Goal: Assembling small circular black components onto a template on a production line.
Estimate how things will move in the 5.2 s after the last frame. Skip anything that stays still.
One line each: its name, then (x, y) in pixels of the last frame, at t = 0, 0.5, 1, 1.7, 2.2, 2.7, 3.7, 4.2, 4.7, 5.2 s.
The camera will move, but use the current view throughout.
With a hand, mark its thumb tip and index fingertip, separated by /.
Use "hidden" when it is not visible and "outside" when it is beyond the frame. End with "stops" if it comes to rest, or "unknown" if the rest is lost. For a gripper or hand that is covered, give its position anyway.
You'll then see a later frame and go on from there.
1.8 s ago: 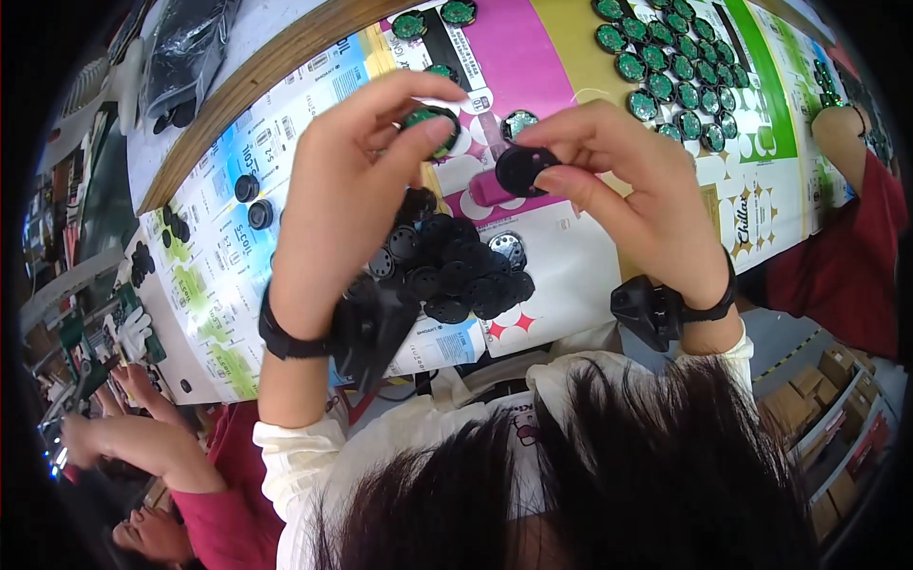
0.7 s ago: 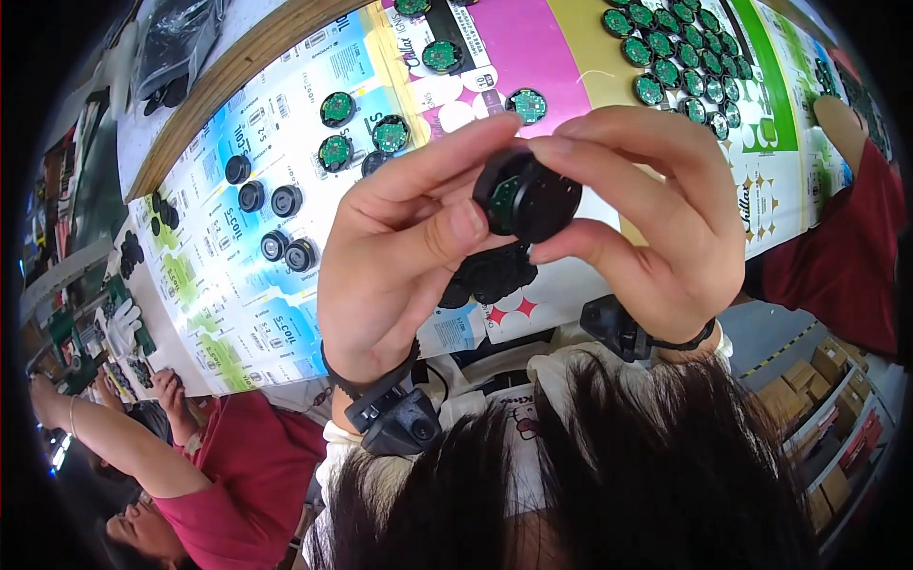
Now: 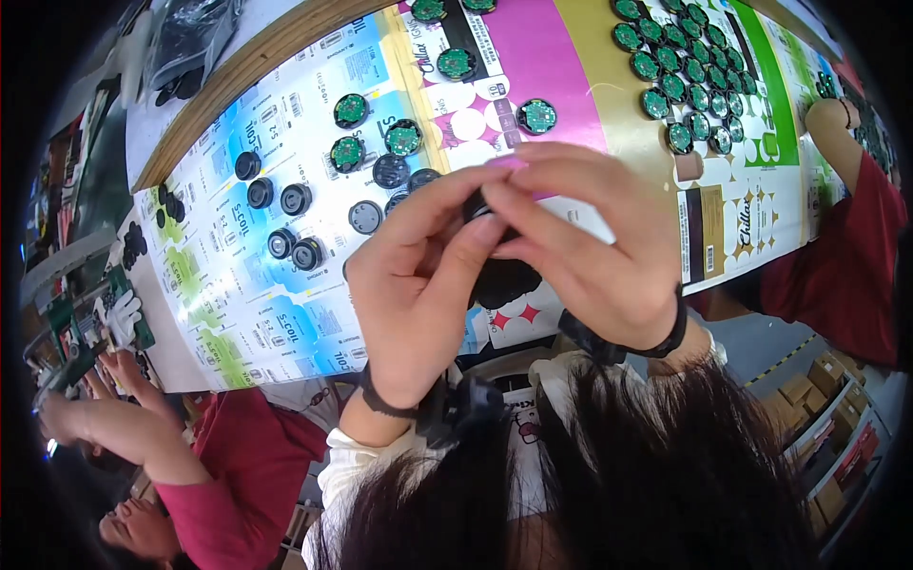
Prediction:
round black housing with green circuit board: (484, 214) (428, 248) (329, 240) (246, 236) stops
round black housing with green circuit board: (428, 9) (428, 9) (428, 9) (475, 115) (520, 242) (486, 242) (498, 234) (503, 266) (498, 270) (479, 267)
black perforated cap: hidden hidden (522, 232) (563, 199) (575, 225) (536, 207) (527, 229) (525, 267) (517, 273) hidden
left hand: (488, 231)/(483, 172) (408, 251)/(421, 216) (255, 221)/(244, 186) (450, 8)/outside (532, 233)/(545, 212) (515, 227)/(514, 216) (483, 244)/(495, 170) (481, 283)/(512, 216) (473, 292)/(506, 222) (471, 276)/(483, 233)
right hand: (518, 252)/(505, 188) (498, 256)/(475, 208) (546, 240)/(523, 206) (584, 204)/(567, 188) (605, 220)/(560, 201) (549, 242)/(544, 175) (535, 256)/(518, 195) (533, 302)/(519, 227) (522, 305)/(506, 237) (498, 284)/(485, 225)

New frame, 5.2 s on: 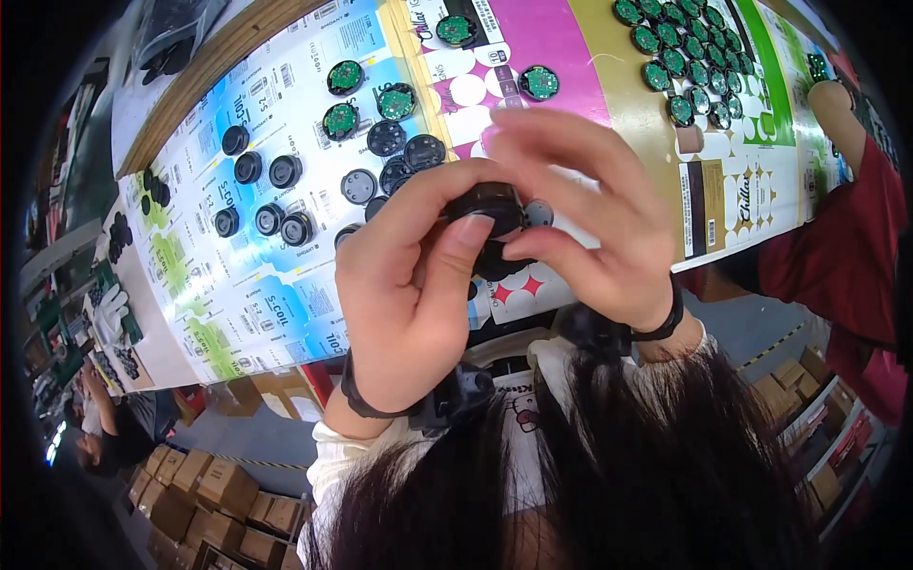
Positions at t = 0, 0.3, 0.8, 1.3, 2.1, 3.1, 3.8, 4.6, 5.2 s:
round black housing with green circuit board: (485, 211) (463, 185) (220, 241) (226, 240) (235, 239) stops
round black housing with green circuit board: outside outside outside outside outside (597, 118) (534, 230) (522, 244) (505, 271)
black perforated cap: hidden hidden (514, 162) (614, 145) (704, 122) (674, 126) (575, 243) (548, 252) hidden
left hand: (479, 215)/(493, 165) (455, 198)/(487, 155) (215, 252)/(199, 227) outside outside (631, 124)/(615, 72) (493, 248)/(552, 138) (503, 241)/(533, 154) (496, 299)/(511, 236)
right hand: (509, 228)/(497, 149) (500, 222)/(479, 146) (531, 179)/(514, 140) (621, 155)/(626, 131) (718, 135)/(721, 111) (662, 162)/(696, 79) (554, 308)/(577, 180) (542, 292)/(538, 198) (540, 331)/(513, 179)

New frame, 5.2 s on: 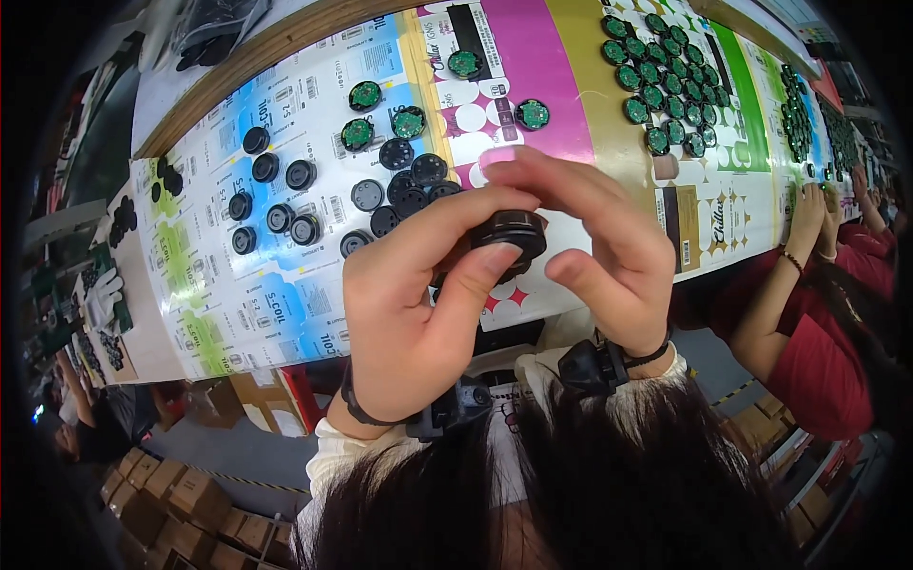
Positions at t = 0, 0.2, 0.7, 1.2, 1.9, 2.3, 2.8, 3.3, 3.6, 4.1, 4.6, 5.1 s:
round black housing with green circuit board: (508, 232) (500, 240) (260, 275) (174, 295) hidden hidden hidden hidden hidden hidden hidden hidden
left hand: (502, 247)/(515, 201) (486, 250)/(505, 208) (217, 304)/(213, 259) (278, 270)/(228, 218) (200, 238)/(175, 209) (280, 188)/(261, 97) (418, 138)/(411, 48) (432, 97)/(432, 17) (419, 97)/(417, 19) (391, 117)/(375, 38) unknown
right hand: (533, 267)/(518, 163) (514, 261)/(486, 190) (401, 312)/(351, 235) (306, 236)/(220, 193) (195, 214)/(178, 195) (620, 184)/(652, 29) (663, 168)/(717, 94) (598, 127)/(631, 26) (516, 113)/outside (657, 192)/(692, 126) (565, 107)/(589, 19) (638, 63)/(663, 4)

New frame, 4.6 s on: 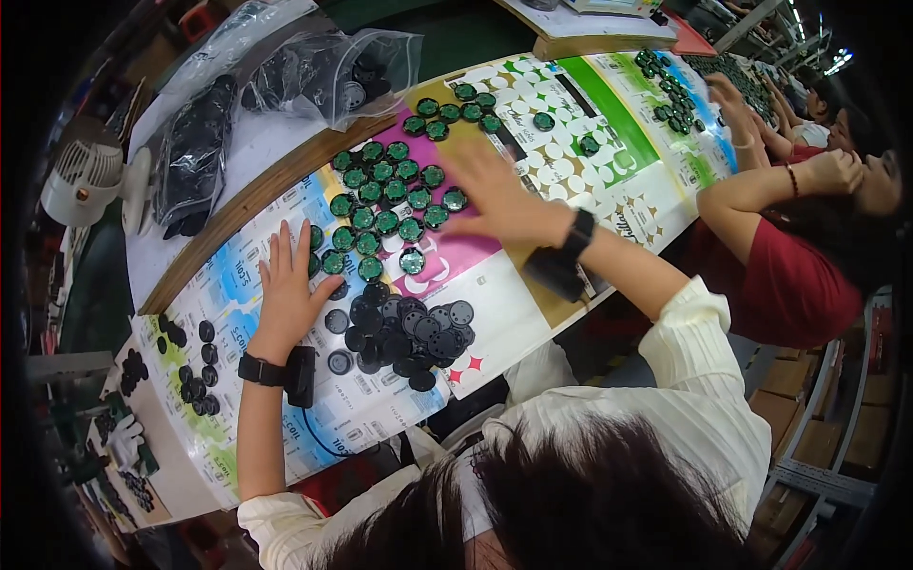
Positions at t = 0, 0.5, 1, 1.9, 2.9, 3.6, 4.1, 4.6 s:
round black housing with green circuit board: hidden hidden hidden (366, 301) (372, 305) (457, 305) (448, 309) (442, 321)
black perforated cap: hidden hidden hidden hidden (447, 333) (472, 295) (466, 304) (456, 322)
right hand: (447, 228)/(439, 154) (496, 158)/(498, 95) (435, 136)/(419, 90) (352, 264)/(321, 206) (461, 340)/(443, 320) (482, 298)/(476, 280) (476, 318)/(459, 284) (464, 344)/(449, 303)

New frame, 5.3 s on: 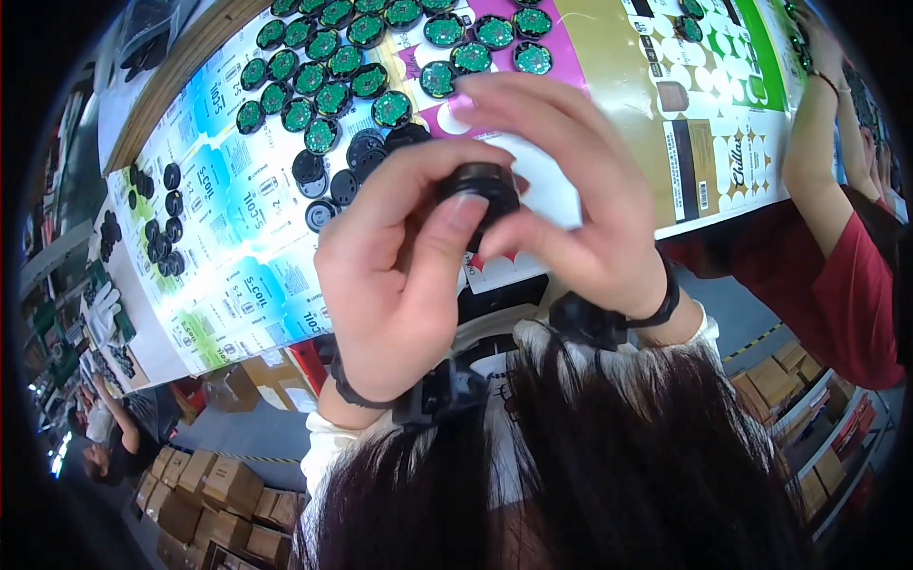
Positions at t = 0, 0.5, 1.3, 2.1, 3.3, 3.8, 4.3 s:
round black housing with green circuit board: (478, 190) (241, 195) (212, 221) stops
round black housing with green circuit board: (439, 78) (439, 78) (449, 71) (483, 125) (499, 146) (443, 136) (421, 155)
black perforated cap: hidden (470, 168) (523, 127) (525, 119) (522, 144) hidden hidden
left hand: (468, 198)/(482, 159) (236, 197)/(237, 160) (453, 77)/(463, 44) (485, 135)/(485, 76) (498, 178)/(508, 107) (432, 148)/(437, 100) (420, 167)/(410, 119)
right hand: (485, 216)/(476, 120) (475, 165)/(455, 117) (553, 126)/(526, 95) (537, 155)/(534, 78) (524, 189)/(530, 102) (471, 152)/(443, 88) (441, 176)/(397, 97)

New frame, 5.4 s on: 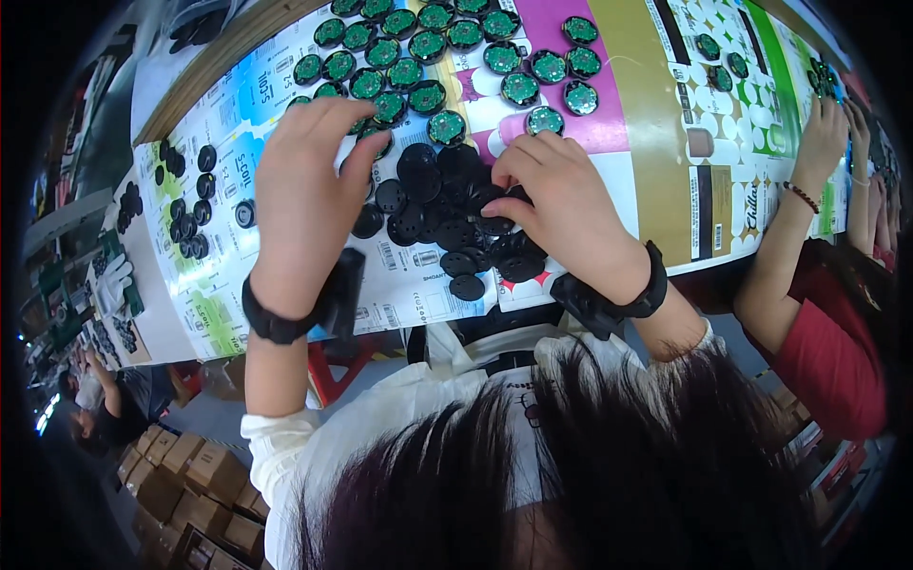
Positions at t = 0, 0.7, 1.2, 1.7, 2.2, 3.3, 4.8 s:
round black housing with green circuit board: (519, 88) (519, 88) (540, 92) (563, 140) (557, 165) (592, 130) (314, 243)
black perforated cap: (516, 198) (562, 166) (602, 156) (601, 146) (596, 183) hidden hidden
left hand: (375, 138)/(364, 98) (469, 125)/(472, 97) (540, 100)/(550, 78) (574, 146)/(589, 109) (529, 168)/(578, 119) (571, 127)/(595, 91) (337, 216)/(331, 178)
right hand: (500, 203)/(508, 175) (577, 169)/(568, 146) (616, 160)/(617, 129) (605, 175)/(608, 119) (576, 224)/(597, 132) (627, 149)/(630, 86) (518, 178)/(505, 152)

